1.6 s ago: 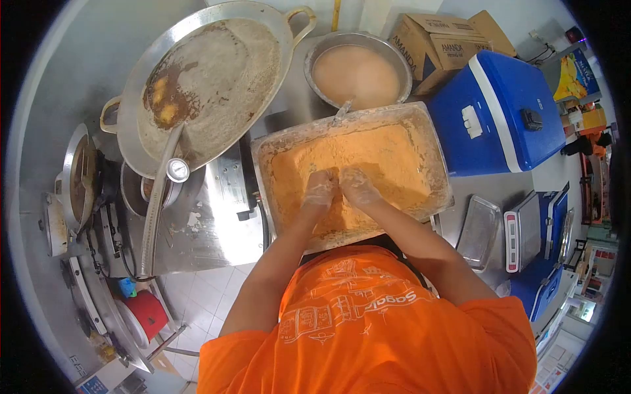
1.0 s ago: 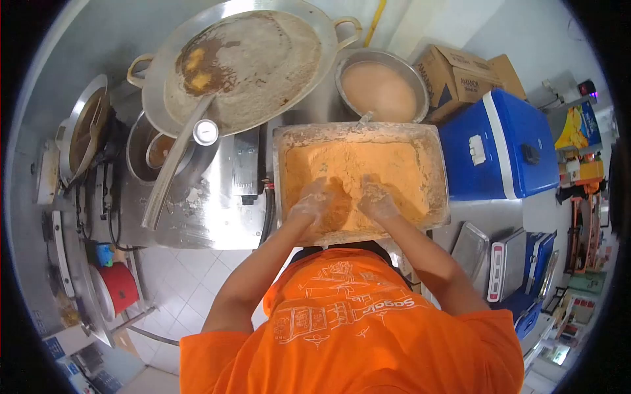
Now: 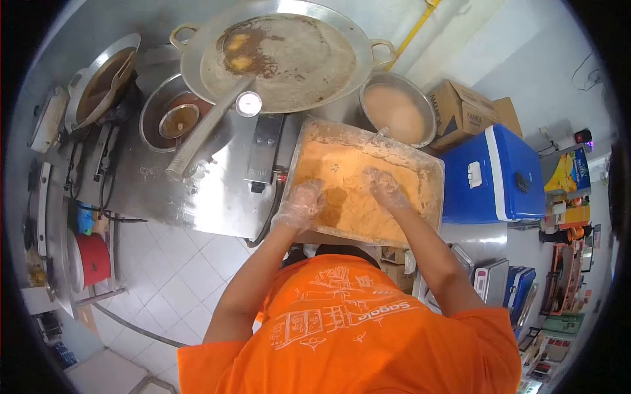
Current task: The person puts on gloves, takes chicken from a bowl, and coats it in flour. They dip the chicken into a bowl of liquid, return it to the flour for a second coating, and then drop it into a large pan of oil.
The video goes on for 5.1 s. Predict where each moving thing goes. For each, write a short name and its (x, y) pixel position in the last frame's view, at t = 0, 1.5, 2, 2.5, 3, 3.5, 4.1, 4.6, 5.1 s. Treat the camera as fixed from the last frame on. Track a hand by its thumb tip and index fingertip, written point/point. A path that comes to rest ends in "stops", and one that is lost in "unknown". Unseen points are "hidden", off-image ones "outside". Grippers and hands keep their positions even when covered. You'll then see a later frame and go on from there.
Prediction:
flour-coated chicken piece: (381, 182) (308, 71) stops
left hand: (321, 193)/(319, 188) (323, 211)/(319, 203) (363, 213)/(366, 210) (359, 193)/(354, 187) (358, 192)/(355, 184) (354, 185)/(348, 180) (364, 197)/(359, 190) (356, 186)/(349, 177) (346, 196)/(344, 194)
right hand: (375, 184)/(369, 170) (370, 187)/(367, 167) (390, 217)/(391, 206) (360, 212)/(360, 205) (372, 187)/(372, 183) (358, 198)/(359, 190) (360, 198)/(359, 195) (358, 192)/(352, 181) (357, 194)/(357, 190)

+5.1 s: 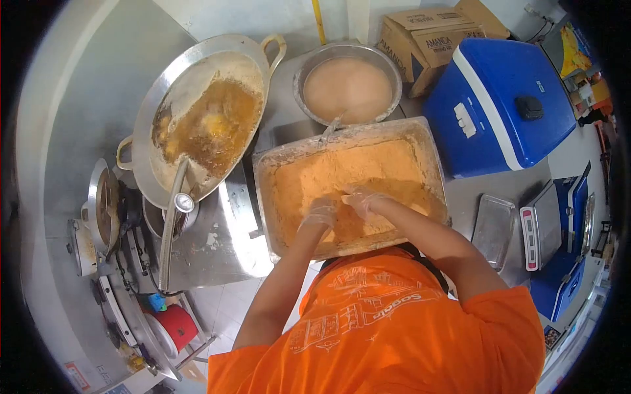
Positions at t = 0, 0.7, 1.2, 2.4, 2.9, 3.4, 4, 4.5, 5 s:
flour-coated chicken piece: (339, 202) (355, 162) (337, 195) (343, 188) (344, 190) (357, 183) (334, 179) (340, 174) (363, 162)
left hand: (334, 204)/(333, 202) (309, 183)/(296, 179) (333, 201)/(327, 192) (340, 189)/(337, 190) (341, 191)/(337, 191) (330, 212)/(329, 205) (333, 180)/(328, 179) (324, 178)/(324, 168) (305, 167)/(300, 175)
right hand: (345, 198)/(346, 191) (341, 166)/(345, 155) (346, 197)/(344, 191) (352, 191)/(349, 189) (354, 193)/(352, 189) (361, 191)/(358, 177) (337, 183)/(335, 181) (346, 176)/(341, 169) (353, 172)/(353, 165)

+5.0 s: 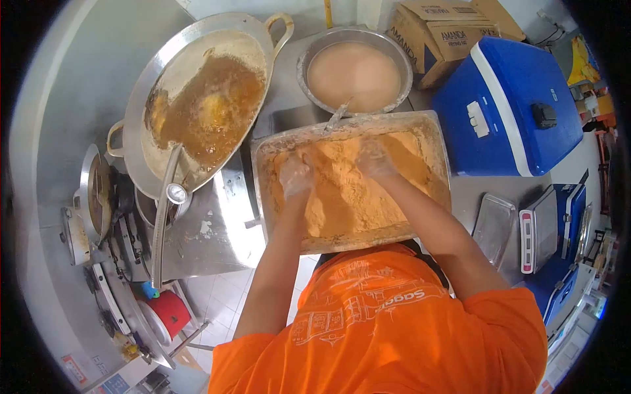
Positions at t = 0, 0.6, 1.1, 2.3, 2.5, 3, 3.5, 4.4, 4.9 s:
flour-coated chicken piece: (367, 153) (340, 170) (340, 172) (338, 175) (335, 169) (343, 167) (330, 172) (359, 173) (341, 155)
left hand: (307, 155)/(300, 164) (332, 173)/(331, 168) (337, 173)/(334, 164) (331, 183)/(330, 172) (327, 177)/(328, 167) (318, 169)/(316, 167) (325, 169)/(323, 169) (322, 195)/(322, 188) (315, 211)/(313, 202)
right hand: (356, 162)/(356, 155) (350, 175)/(346, 169) (350, 178)/(345, 171) (348, 184)/(350, 175) (342, 173)/(342, 171) (348, 172)/(348, 165) (336, 172)/(335, 168) (354, 175)/(353, 162) (336, 163)/(332, 153)

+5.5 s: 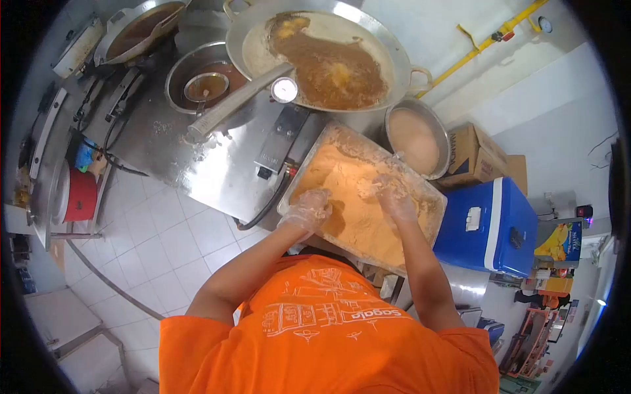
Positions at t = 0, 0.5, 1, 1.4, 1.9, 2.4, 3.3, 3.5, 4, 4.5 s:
flour-coated chicken piece: (370, 187) (390, 93) (369, 82) (369, 82) hidden hidden hidden hidden hidden hidden
left hand: (329, 206)/(327, 196) (336, 210)/(327, 208) (333, 210)/(326, 206) (355, 190)/(339, 191) (376, 177)/(376, 179) (382, 205)/(376, 203) (379, 196)/(374, 203) (370, 181)/(366, 186) (372, 200)/(368, 203) (386, 188)/(380, 196)
right hand: (383, 191)/(381, 181) (408, 89)/(408, 82) (417, 67)/(416, 53) (381, 194)/(376, 200) (384, 184)/(360, 178) (417, 203)/(379, 203) (418, 213)/(391, 199) (420, 212)/(392, 198) (421, 214)/(398, 197) (413, 211)/(385, 202)

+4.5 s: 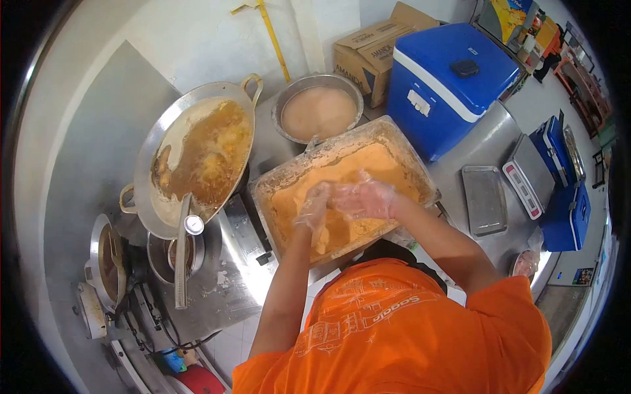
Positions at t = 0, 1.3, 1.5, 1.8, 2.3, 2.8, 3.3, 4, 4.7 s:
left hand: (325, 182)/(330, 190) (301, 218)/(316, 217) (303, 219)/(319, 219) (301, 218)/(316, 211) (272, 221)/(288, 207) (268, 226)/(286, 204) (271, 229)/(291, 215) (302, 267)/(309, 249) (317, 362)/(312, 342)
right hand: (359, 171)/(336, 191) (306, 225)/(302, 220) (309, 223)/(308, 218) (303, 203)/(301, 201) (314, 212)/(321, 212) (316, 201)/(323, 204) (316, 218)/(321, 220) (320, 198)/(325, 197) (332, 238)/(333, 238)

